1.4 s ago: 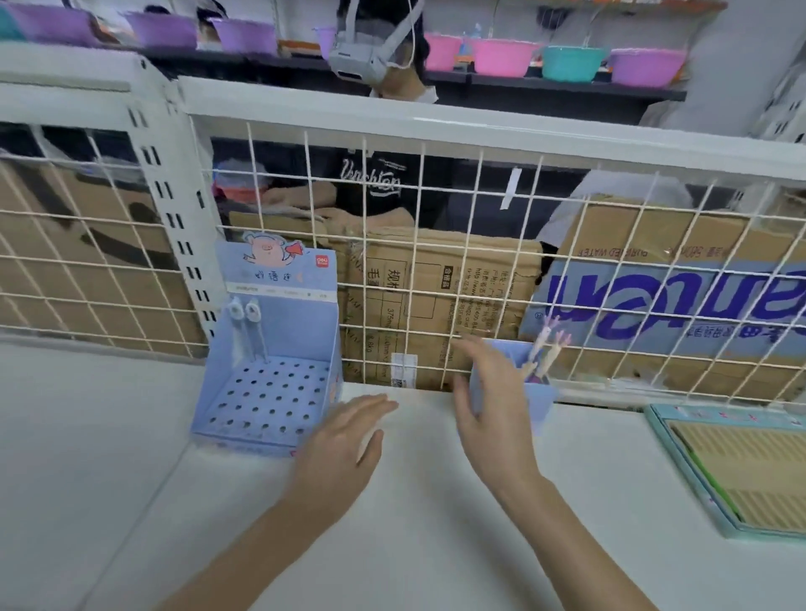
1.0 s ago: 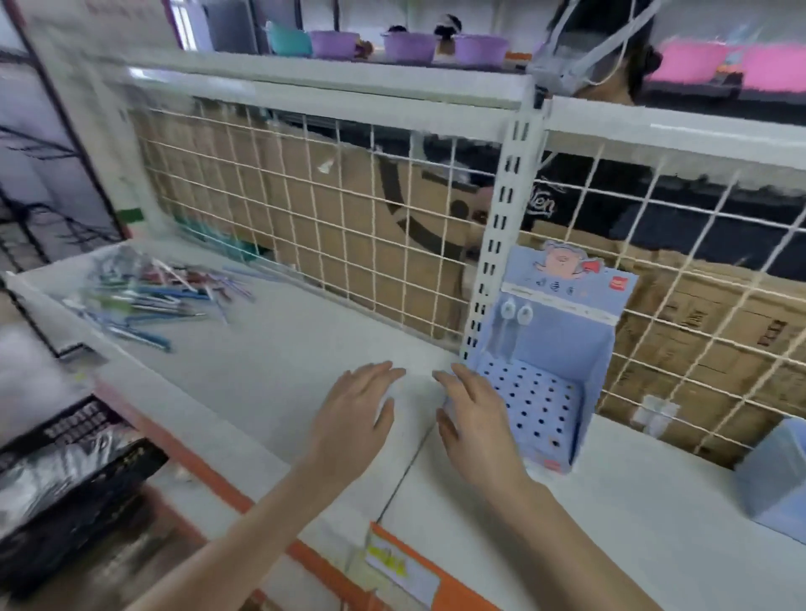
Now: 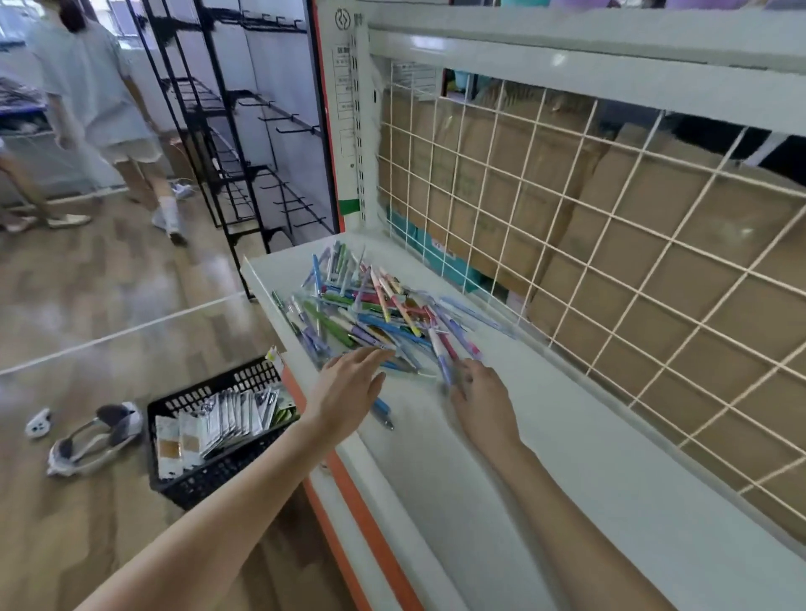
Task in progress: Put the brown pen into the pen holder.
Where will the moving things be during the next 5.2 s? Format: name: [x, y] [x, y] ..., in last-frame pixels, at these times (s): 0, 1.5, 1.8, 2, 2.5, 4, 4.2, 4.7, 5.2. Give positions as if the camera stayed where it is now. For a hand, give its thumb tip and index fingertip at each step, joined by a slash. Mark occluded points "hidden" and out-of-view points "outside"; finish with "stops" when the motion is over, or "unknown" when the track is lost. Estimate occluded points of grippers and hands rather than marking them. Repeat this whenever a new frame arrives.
brown metallic pen: hidden [392, 376] [409, 409] [421, 435] [504, 510] hidden hidden hidden hidden
purple and white pen: [441, 355] [436, 381] [435, 387] [451, 411] [548, 474] hidden hidden hidden hidden
left hand: [382, 369]/[393, 343] [387, 395]/[406, 390] unknown
right hand: [448, 381]/[455, 364] [420, 378]/[416, 375] [410, 382]/[414, 379] [421, 413]/[429, 409] [518, 483]/[527, 478] unknown

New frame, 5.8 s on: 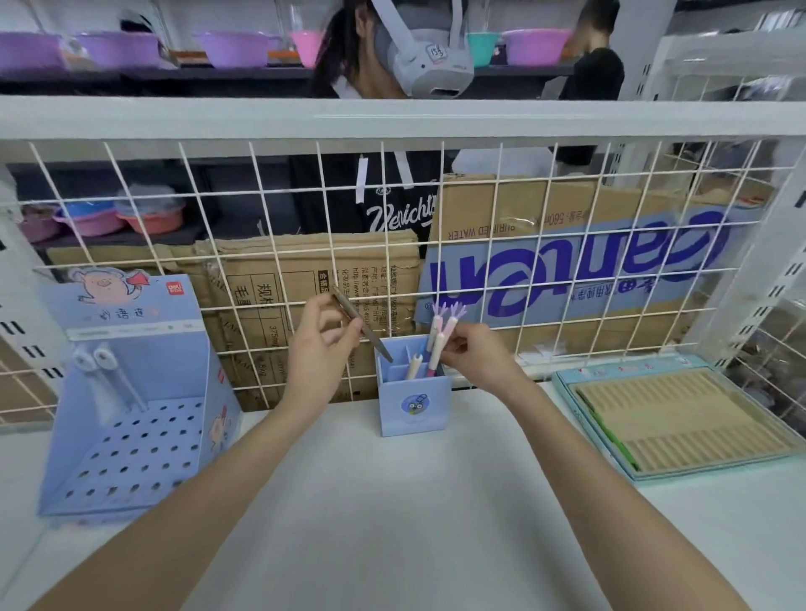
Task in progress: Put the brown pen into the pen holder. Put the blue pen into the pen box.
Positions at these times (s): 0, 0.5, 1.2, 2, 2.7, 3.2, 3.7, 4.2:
brown metallic pen: [361, 325] [379, 341] stops
left hand: [358, 321]/[343, 297] [377, 338]/[373, 295] [351, 371]/[354, 325] outside outside outside outside outside
right hand: [435, 354]/[438, 350] [469, 356]/[463, 337] [467, 359]/[456, 335] [34, 557]/[54, 478] outside outside outside outside

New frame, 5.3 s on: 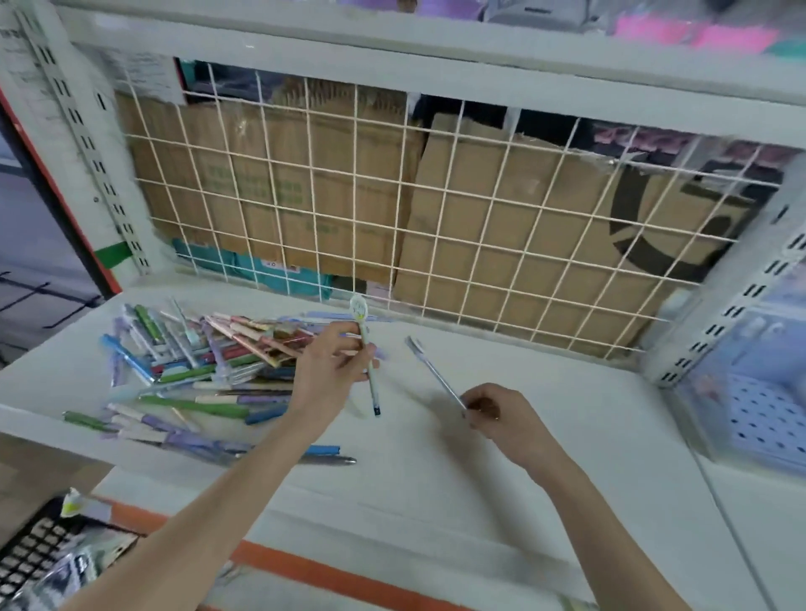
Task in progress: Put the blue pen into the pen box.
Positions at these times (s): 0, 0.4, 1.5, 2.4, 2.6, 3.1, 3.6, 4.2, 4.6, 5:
pale green pen with oval topper: [368, 355] [470, 366] [777, 378] [758, 371] [758, 368] outside outside outside outside outside
pale blue pen with oval topper: [437, 374] [530, 376] [784, 334] [737, 350] [737, 349] [786, 348] stops
left hand: [373, 349]/[368, 335] [471, 360]/[467, 345] [753, 372]/[749, 356] [740, 367]/[734, 354] [742, 365]/[733, 350] outside [775, 404]/[747, 359] [771, 422]/[743, 361] [769, 421]/[740, 362] [768, 422]/[733, 364]
right hand: [472, 419]/[460, 413] [528, 428]/[535, 417] [785, 356]/[777, 351] [737, 378]/[735, 382] [736, 379]/[734, 380] outside outside outside outside [801, 348]/outside

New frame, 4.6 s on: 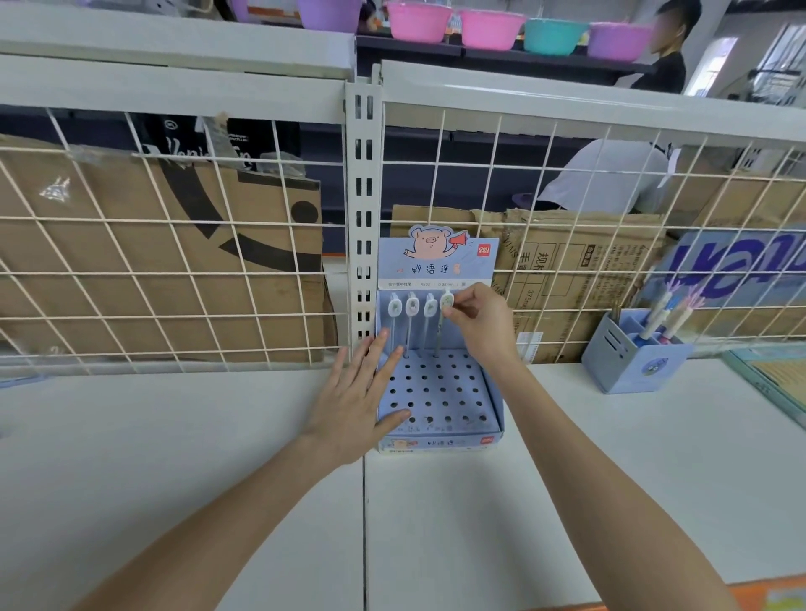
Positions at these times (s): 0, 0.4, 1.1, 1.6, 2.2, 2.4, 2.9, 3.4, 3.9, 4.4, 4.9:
blue pen: hidden hidden outside outside outside outside outside outside [226, 466] [775, 591] outside
blue pen: hidden hidden outside outside outside outside outside [19, 418] [300, 469] outside outside
left hand: [410, 400]/[394, 343] [410, 401]/[393, 346] [90, 467]/[108, 446] outside outside outside outside outside [234, 506]/[235, 442] outside/[777, 538] outside
right hand: [446, 309]/[452, 307] [447, 316]/[453, 316] [230, 426]/[210, 401] outside outside outside outside [28, 444]/outside [298, 491]/[284, 478] outside outside

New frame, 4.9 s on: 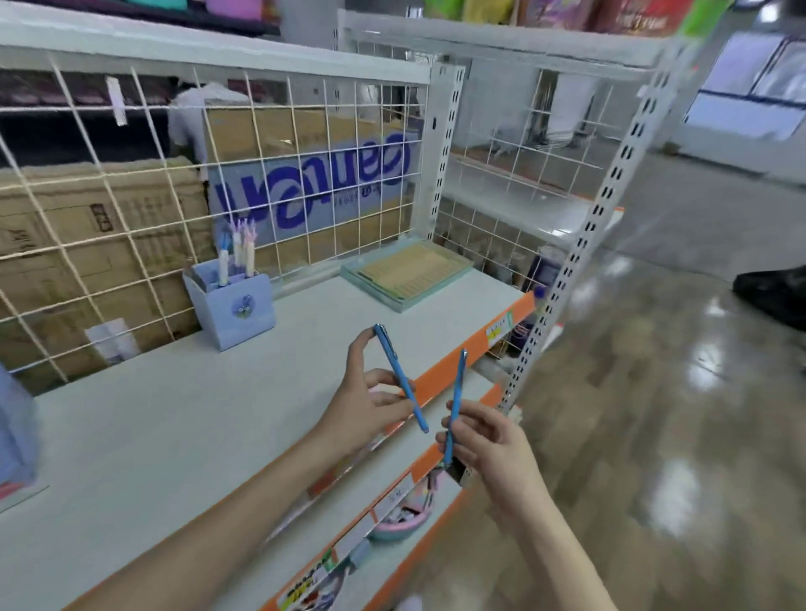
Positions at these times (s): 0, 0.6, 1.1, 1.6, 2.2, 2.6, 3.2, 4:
blue pen: [402, 378] [410, 259] [407, 254] [411, 260] [412, 273] stops
blue pen: [455, 408] [459, 260] [441, 246] [424, 252] [416, 263] [417, 261] [422, 263] [419, 270]
left hand: [418, 401]/[382, 328] [418, 258]/[395, 232] [414, 258]/[390, 234] [418, 259]/[392, 236] [421, 269]/[397, 248] [420, 269]/[396, 248] [425, 266]/[402, 247] [421, 269]/[405, 259]
right hand: [451, 425]/[446, 411] [458, 273]/[455, 263] [441, 258]/[440, 250] [429, 261]/[424, 254] [421, 270]/[415, 262] [422, 270]/[415, 262] stops

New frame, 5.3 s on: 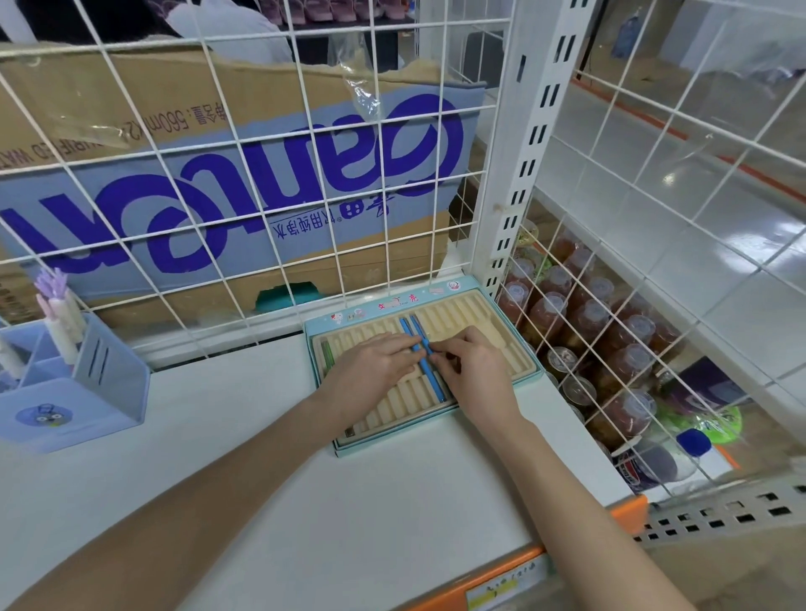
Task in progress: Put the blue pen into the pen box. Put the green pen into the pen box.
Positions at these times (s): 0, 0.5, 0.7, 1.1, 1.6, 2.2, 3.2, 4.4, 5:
left hand: [408, 373]/[417, 363] [407, 371]/[417, 359] [410, 372]/[417, 360] [395, 377]/[418, 354] [391, 380]/[417, 355] [400, 363]/[407, 337] outside unknown
right hand: [432, 353]/[431, 340] [432, 353]/[430, 339] [432, 353]/[430, 339] [432, 354]/[429, 341] [432, 355]/[427, 347] [433, 371]/[435, 367] outside unknown

